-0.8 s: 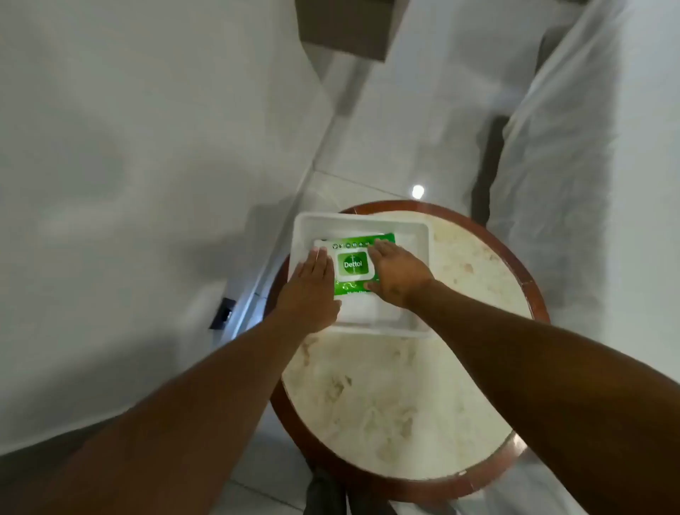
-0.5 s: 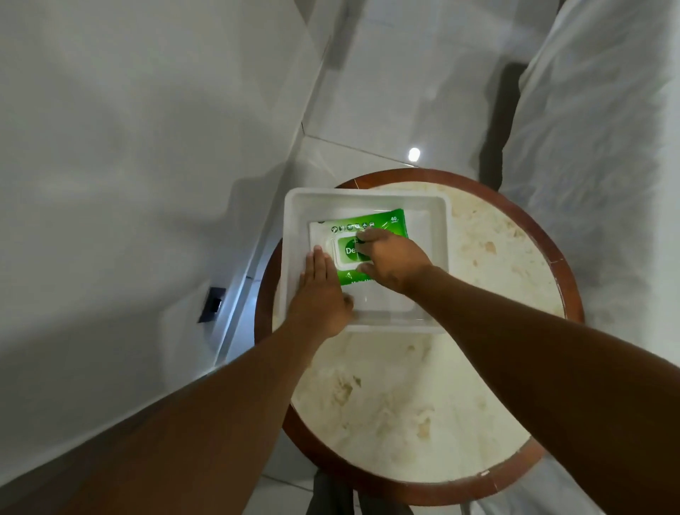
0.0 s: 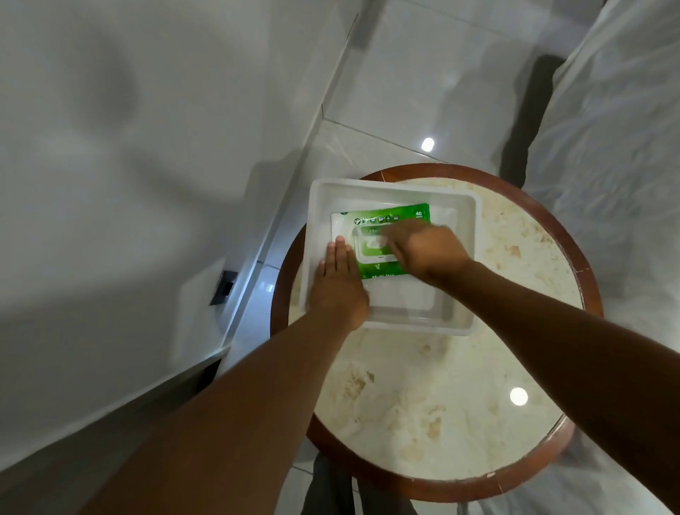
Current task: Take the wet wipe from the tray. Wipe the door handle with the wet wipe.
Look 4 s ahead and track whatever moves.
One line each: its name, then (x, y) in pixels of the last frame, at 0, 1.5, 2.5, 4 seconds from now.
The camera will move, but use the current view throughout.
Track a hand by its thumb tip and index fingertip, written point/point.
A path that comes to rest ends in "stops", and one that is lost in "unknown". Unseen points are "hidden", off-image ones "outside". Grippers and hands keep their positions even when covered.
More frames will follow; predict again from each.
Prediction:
right hand: (385, 244)/(386, 238) (399, 302)/(409, 299) unknown

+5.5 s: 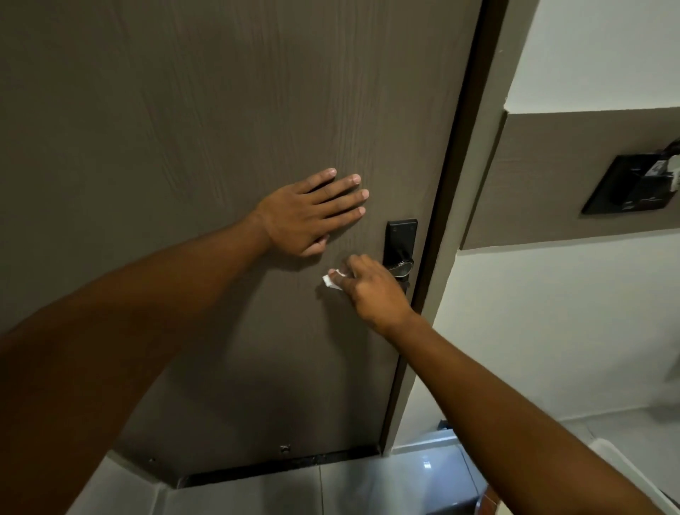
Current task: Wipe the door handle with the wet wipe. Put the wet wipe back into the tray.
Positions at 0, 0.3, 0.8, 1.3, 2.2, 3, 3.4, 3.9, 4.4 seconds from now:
white wet wipe: (333, 280) (400, 278) (403, 268) (394, 270) (393, 277) (396, 279) (478, 308) (650, 512) outside
left hand: (330, 232)/(361, 196) (330, 231)/(361, 196) (331, 231)/(362, 197) (330, 230)/(361, 197) (331, 231)/(360, 198) (336, 240)/(363, 207) (496, 326)/(485, 310) (634, 510)/(622, 484) outside
right hand: (340, 283)/(339, 275) (406, 282)/(400, 271) (404, 272)/(409, 260) (407, 264)/(410, 255) (405, 271)/(406, 262) (405, 279)/(410, 271) (497, 312)/(506, 303) outside outside

